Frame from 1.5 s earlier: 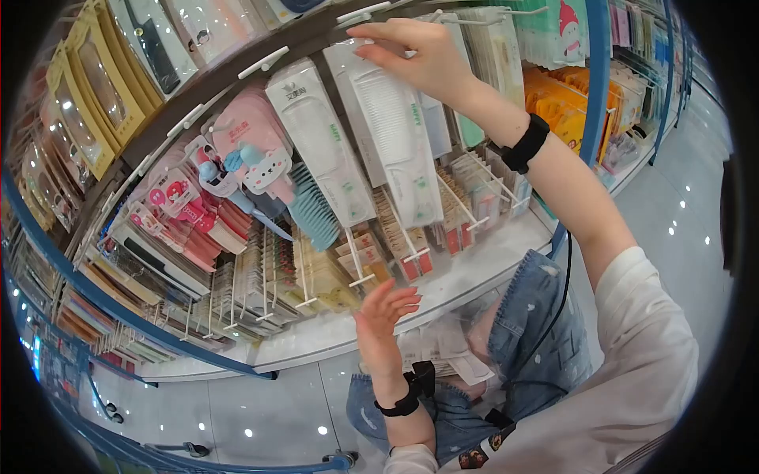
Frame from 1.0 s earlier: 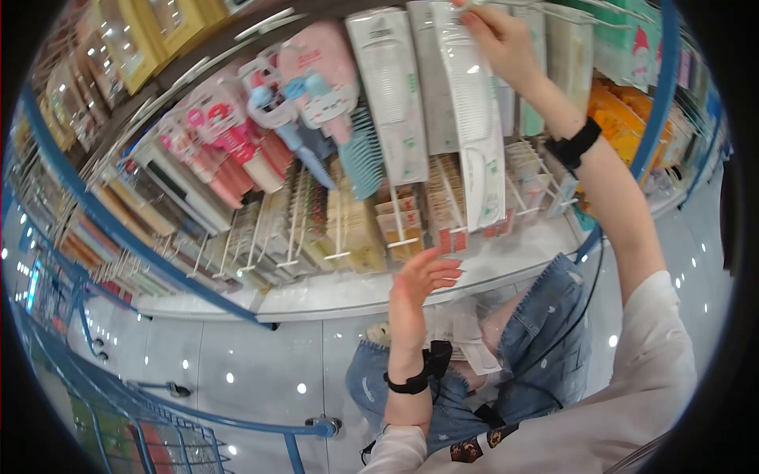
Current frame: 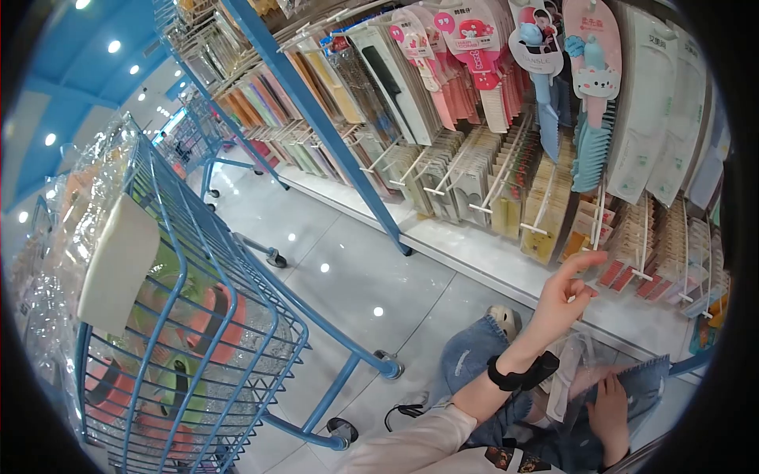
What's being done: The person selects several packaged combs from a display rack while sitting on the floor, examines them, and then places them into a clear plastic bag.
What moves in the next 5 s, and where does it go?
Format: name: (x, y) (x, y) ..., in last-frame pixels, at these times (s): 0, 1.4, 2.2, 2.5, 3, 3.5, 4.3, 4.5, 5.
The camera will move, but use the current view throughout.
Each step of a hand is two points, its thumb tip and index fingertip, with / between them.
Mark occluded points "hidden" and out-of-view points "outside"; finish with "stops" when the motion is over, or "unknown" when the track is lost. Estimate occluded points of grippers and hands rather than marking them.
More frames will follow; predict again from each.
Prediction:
packaged white comb: hidden hidden (589, 396) (660, 385) (566, 275) (600, 295) (708, 182) (709, 174) (709, 203)
packaged white comb: hidden hidden hidden (648, 330) (553, 303) (563, 308) (578, 321) (574, 324) (583, 319)
left hand: (584, 293)/(598, 252) (611, 310)/(627, 287) (616, 323)/(628, 304) (623, 323)/(625, 275) (596, 338)/(613, 288) (589, 339)/(591, 300) (582, 326)/(597, 286) (578, 324)/(597, 287) (588, 328)/(604, 291)
right hand: (589, 408)/(598, 386) (553, 391)/(555, 357) (594, 414)/(595, 380) unknown

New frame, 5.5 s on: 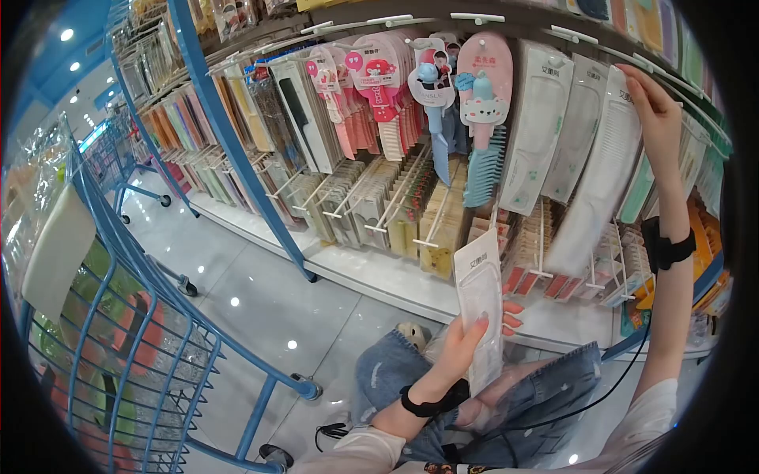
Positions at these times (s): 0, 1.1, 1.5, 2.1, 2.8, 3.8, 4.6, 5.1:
packaged white comb: (601, 172) (575, 133) stops
packaged white comb: (482, 310) (489, 324) (511, 330) (614, 178) (626, 197) (610, 174) (573, 152) (590, 172)
left hand: (486, 314)/(500, 287) (480, 314)/(518, 302) (493, 326)/(522, 313) (455, 298)/(494, 293) (470, 294)/(503, 294) (471, 301)/(503, 295) (466, 302)/(499, 298) (466, 308)/(500, 304)
right hand: (629, 82)/(622, 62) (521, 271)/(505, 240) (528, 270)/(515, 250) (639, 81)/(634, 68) (629, 71)/(620, 71) (629, 81)/(629, 75) (631, 74)/(637, 61) (623, 79)/(622, 61)

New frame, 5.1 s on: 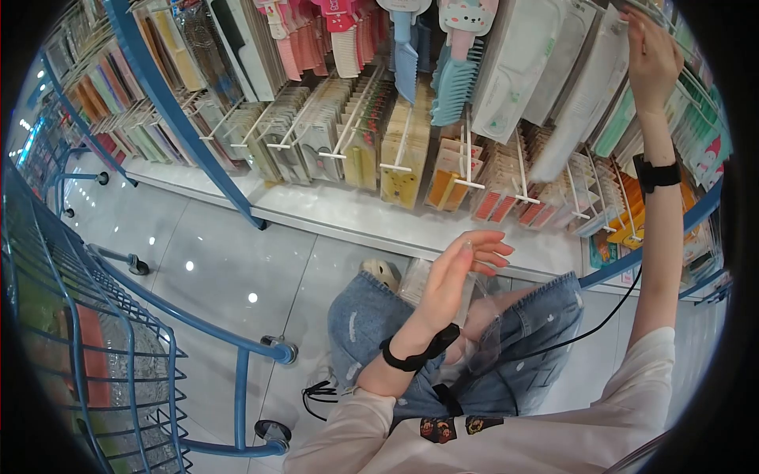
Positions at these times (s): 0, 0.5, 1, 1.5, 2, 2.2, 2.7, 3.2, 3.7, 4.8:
packaged white comb: (587, 97) (560, 66) (558, 57) stops
left hand: (466, 242)/(498, 234) (465, 239)/(496, 232) (472, 243)/(489, 225) (476, 257)/(489, 235) (395, 291)/(359, 265) (392, 288)/(362, 263) (461, 266)/(478, 245) (479, 252)/(495, 240) (496, 249)/(509, 240) (486, 249)/(501, 240)
right hand: (629, 19)/(630, 3) (567, 26)/outside (552, 258)/(549, 249) (469, 323)/(468, 304) (447, 333)/(442, 315) (447, 328)/(450, 303) (444, 321)/(440, 295) (449, 321)/(444, 302) (447, 316)/(442, 294) (484, 310)/(484, 296)

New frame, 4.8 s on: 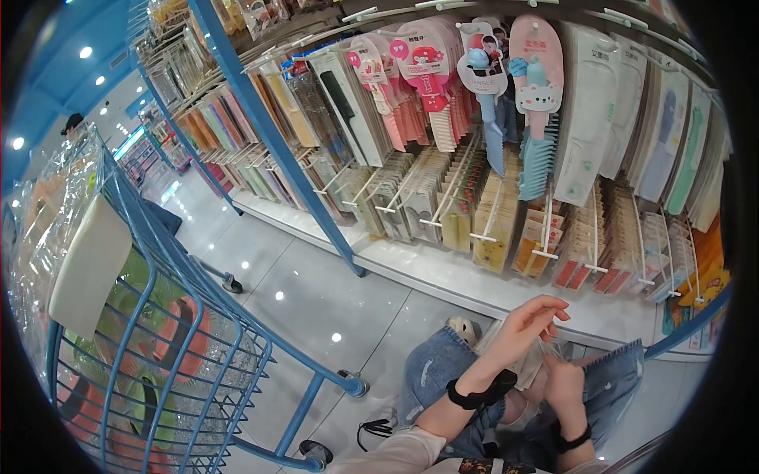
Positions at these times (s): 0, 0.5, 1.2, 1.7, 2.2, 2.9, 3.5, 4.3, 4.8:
packaged white comb with yellow print: hidden (610, 336) (543, 307) (588, 315) (634, 274) (679, 215) (663, 272) (648, 237) (646, 215)
packaged white comb with yellow print: hidden (603, 340) (508, 299) (551, 314) (482, 304) (456, 295) (578, 339) (559, 323) (554, 326)
left hand: (549, 314)/(564, 306) (510, 308)/(518, 287) (544, 323)/(557, 292) (572, 345)/(576, 321) (476, 298)/(483, 272) (421, 301)/(424, 278) (581, 351)/(594, 344) (567, 335)/(576, 319) (556, 330)/(575, 319)
right hand: (546, 373)/(549, 359) (651, 387)/(660, 371) (528, 420)/(539, 394) (597, 324)/(635, 248) (667, 205)/(661, 177) unknown

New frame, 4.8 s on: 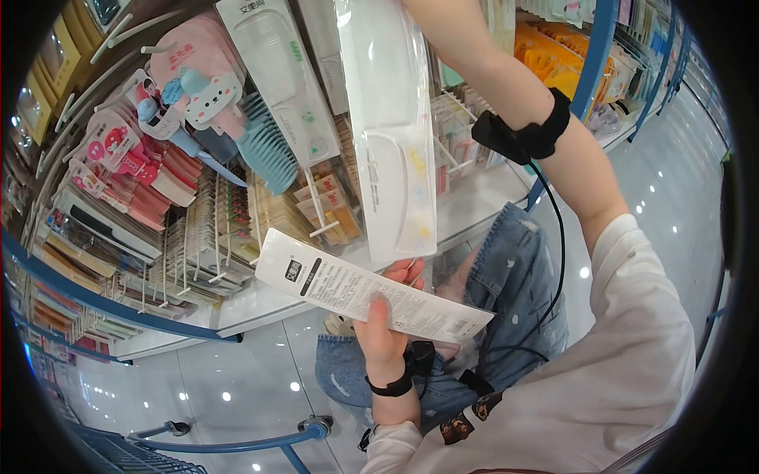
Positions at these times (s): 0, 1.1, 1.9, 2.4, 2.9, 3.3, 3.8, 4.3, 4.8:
packaged white comb with yellow print: (391, 118) (391, 42) (384, 22) (340, 46) (344, 41) (343, 30) (330, 23) stops
packaged white comb with yellow print: (372, 294) (372, 289) (375, 289) (373, 291) (375, 282) (372, 282) (380, 276) (391, 253) (412, 187)
left hand: (376, 297)/(394, 268) (369, 287)/(394, 263) (369, 286)/(391, 261) (369, 292)/(392, 267) (373, 279)/(391, 258) (371, 280)/(390, 260) (391, 279)/(407, 259) (425, 277)/(382, 245) (392, 272)/(368, 241)
right hand: outside outside outside outside outside outside (375, 164)/(341, 121) (372, 252)/(352, 203) (397, 119)/(388, 101)

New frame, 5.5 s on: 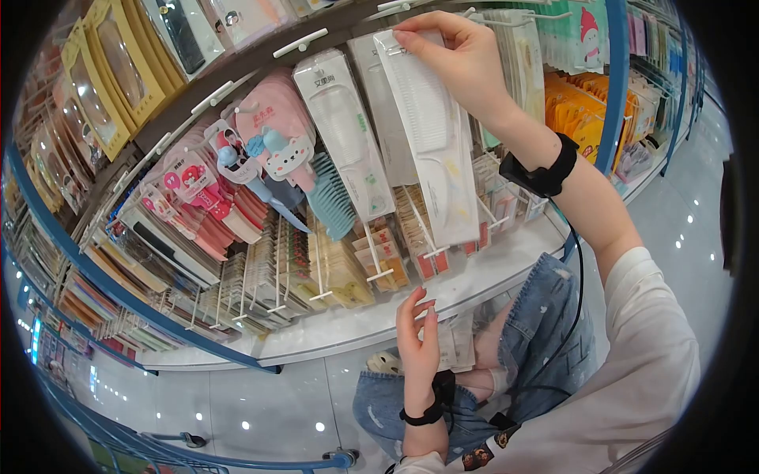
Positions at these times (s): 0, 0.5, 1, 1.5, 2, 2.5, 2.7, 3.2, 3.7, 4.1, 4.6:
packaged white comb with yellow print: (432, 139) (442, 140) (418, 133) (393, 104) stops
bunch of packaged white combs: (454, 341) (454, 341) (454, 341) (454, 341) (454, 341) (454, 341) (454, 341) (454, 341) (449, 344) (455, 344) (502, 338)
left hand: (430, 311)/(419, 290) (437, 312)/(429, 291) (438, 311)/(433, 293) (427, 310)/(422, 292) (444, 309)/(440, 292) (436, 311)/(434, 295) (436, 309)/(432, 291) (433, 312)/(428, 297) (426, 314)/(421, 298) (422, 314)/(416, 299) (504, 367)/(506, 317)
right hand: (404, 41)/(398, 34) (399, 39)/(391, 33) (395, 54)/(387, 46) (465, 268)/(451, 263) (492, 371)/(493, 353) (473, 369)/(477, 360) (488, 372)/(485, 364) (478, 383)/(463, 368) (449, 373)/(444, 352) (476, 364)/(462, 355) (532, 321)/(520, 313)

